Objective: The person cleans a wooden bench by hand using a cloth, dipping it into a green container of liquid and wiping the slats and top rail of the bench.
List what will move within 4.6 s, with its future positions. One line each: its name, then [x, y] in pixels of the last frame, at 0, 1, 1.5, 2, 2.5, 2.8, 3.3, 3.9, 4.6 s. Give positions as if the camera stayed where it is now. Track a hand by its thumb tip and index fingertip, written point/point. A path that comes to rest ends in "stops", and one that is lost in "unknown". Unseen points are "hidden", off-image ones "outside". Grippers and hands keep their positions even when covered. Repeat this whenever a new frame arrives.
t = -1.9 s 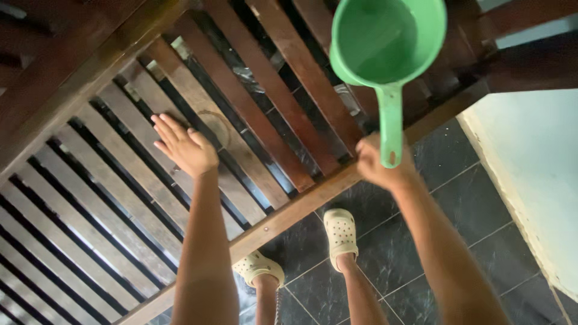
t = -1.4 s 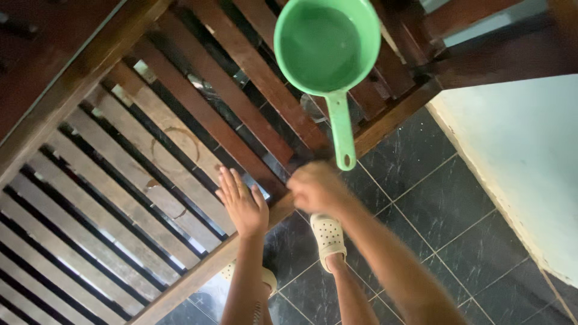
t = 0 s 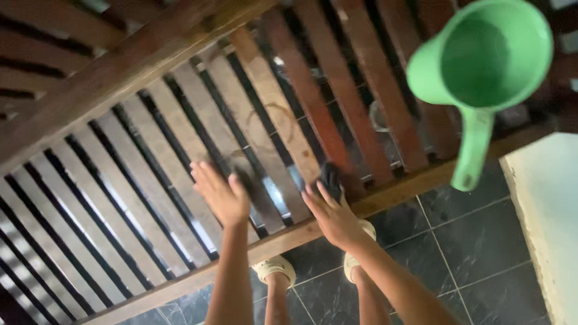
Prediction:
dark cleaning cloth: [331, 181] [253, 25] [295, 131] [302, 133] [312, 220] [318, 180] [418, 38] [431, 32] [373, 45]
left hand: [234, 175]/[202, 163] [230, 161]/[197, 152] [227, 160]/[194, 150] [229, 162]/[196, 152] [228, 162]/[197, 152] [232, 157]/[199, 147] [386, 109]/[368, 75] [413, 78]/[402, 40] [288, 129]/[265, 99]
right hand: [322, 212]/[307, 192] [240, 61]/[220, 31] [276, 154]/[266, 130] [284, 164]/[272, 141] [315, 240]/[316, 218] [326, 196]/[321, 183] [423, 50]/[422, 40] [409, 41]/[423, 35] [371, 66]/[400, 3]

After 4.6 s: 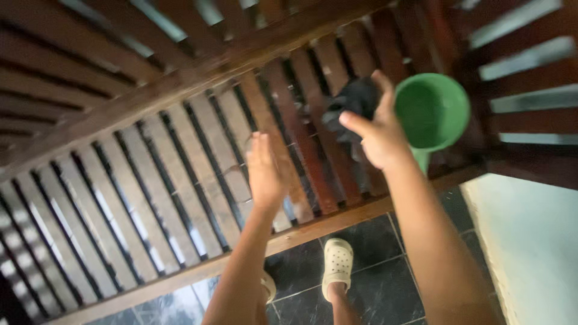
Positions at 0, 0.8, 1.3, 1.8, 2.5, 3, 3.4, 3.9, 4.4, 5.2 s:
dark cleaning cloth: [352, 108] [234, 97] [262, 159] [270, 59] [243, 61] [164, 100] [236, 72] [225, 128] [236, 134] [261, 198]
right hand: [349, 124]/[374, 81] [229, 117]/[220, 92] [251, 176]/[242, 154] [245, 49]/[245, 43] [243, 61]/[243, 60] [177, 99]/[158, 94] [241, 77]/[232, 64] [209, 157]/[205, 143] [227, 160]/[219, 143] [252, 222]/[243, 206]

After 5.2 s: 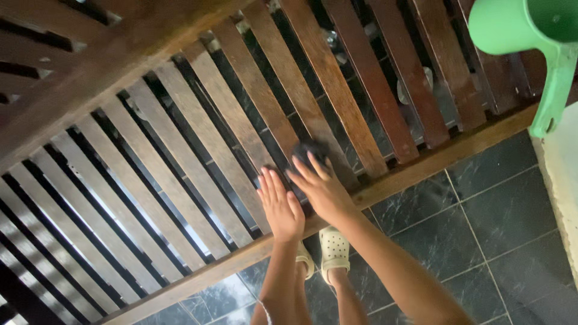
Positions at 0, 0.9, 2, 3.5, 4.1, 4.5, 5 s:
dark cleaning cloth: [310, 158] [323, 123] [367, 180] [426, 122] [517, 116] [504, 118] [515, 109]
left hand: [291, 192]/[272, 172] [291, 196]/[274, 174] [320, 198]/[303, 175] [320, 201]/[302, 178] [320, 207]/[299, 185] [318, 208]/[296, 187] [318, 210]/[295, 192]
right hand: [303, 189]/[290, 171] [305, 147]/[296, 119] [343, 201]/[342, 181] [394, 123]/[404, 100] [472, 126]/[497, 103] [487, 119]/[523, 119] [516, 108]/[517, 105]

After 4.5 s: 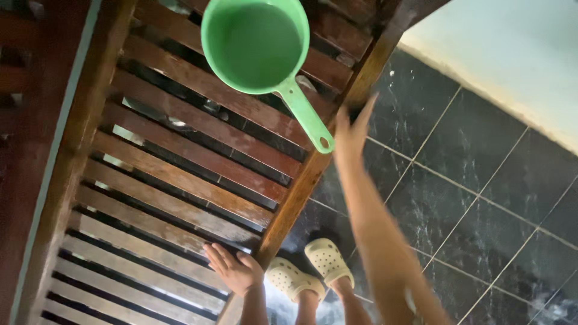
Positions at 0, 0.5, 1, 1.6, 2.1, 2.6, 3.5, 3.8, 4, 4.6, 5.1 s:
dark cleaning cloth: [357, 107] [360, 95] [286, 242] [284, 165] [217, 200] [160, 223] [84, 220] [86, 219] [171, 256] hidden hidden
left hand: [241, 255]/[213, 245] [240, 258]/[214, 250] [241, 261]/[215, 250] [240, 260]/[216, 246] [236, 259]/[210, 242] [102, 264]/[69, 269] [95, 263]/[66, 260] [97, 263]/[68, 259] [94, 263]/[65, 258] [109, 258]/[80, 255] [102, 259]/[74, 256]
right hand: [341, 115]/[375, 98] [353, 97]/[366, 88] [282, 241]/[290, 232] [255, 175]/[264, 150] [211, 223]/[200, 197] [182, 245]/[158, 240] [95, 251]/[84, 233] [92, 245]/[73, 227] [180, 287]/[166, 272] [48, 205]/[37, 189] [40, 194]/[51, 188]

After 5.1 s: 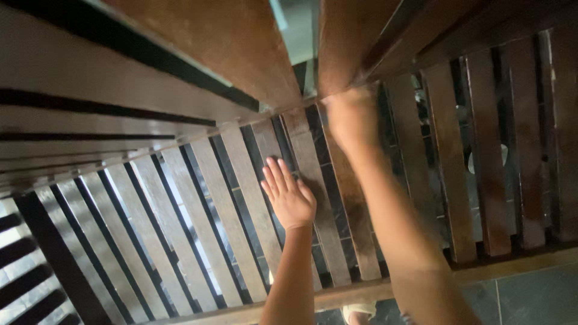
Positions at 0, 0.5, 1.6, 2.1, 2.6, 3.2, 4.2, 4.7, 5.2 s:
dark cleaning cloth: hidden [289, 157] [325, 286] [363, 267] [301, 239] [261, 166] [195, 129] [211, 122] [225, 116]
left hand: [299, 181]/[278, 160] [283, 184]/[263, 161] [278, 240]/[259, 220] [278, 238]/[258, 218] [259, 236]/[244, 217] [232, 232]/[211, 219] [235, 230]/[214, 216] [236, 228]/[214, 215] [233, 225]/[211, 213]
right hand: [326, 97]/[331, 96] [297, 170]/[287, 160] [329, 309]/[324, 292] [358, 299]/[347, 276] [290, 265]/[285, 244] [251, 181]/[251, 156] [178, 131]/[185, 119] [213, 120]/[219, 118] [223, 135]/[207, 115]

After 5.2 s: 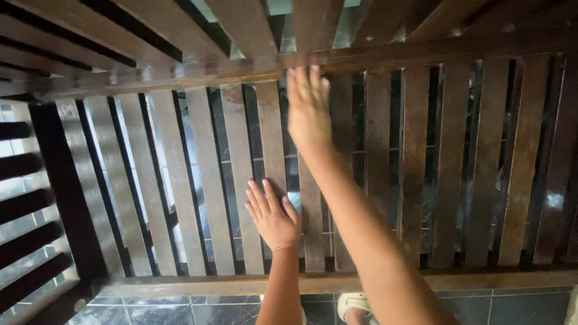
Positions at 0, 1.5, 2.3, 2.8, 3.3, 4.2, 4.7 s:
dark cleaning cloth: [312, 79] [314, 269] [339, 274] [479, 268] [423, 249] hidden hidden
left hand: [284, 198]/[263, 180] [278, 212]/[262, 189] [317, 258]/[305, 232] [396, 254]/[383, 227] [402, 228]/[391, 203] unknown
right hand: [301, 100]/[292, 73] [320, 289]/[306, 271] [337, 292]/[338, 276] [456, 277]/[461, 276] [415, 278]/[411, 255] unknown

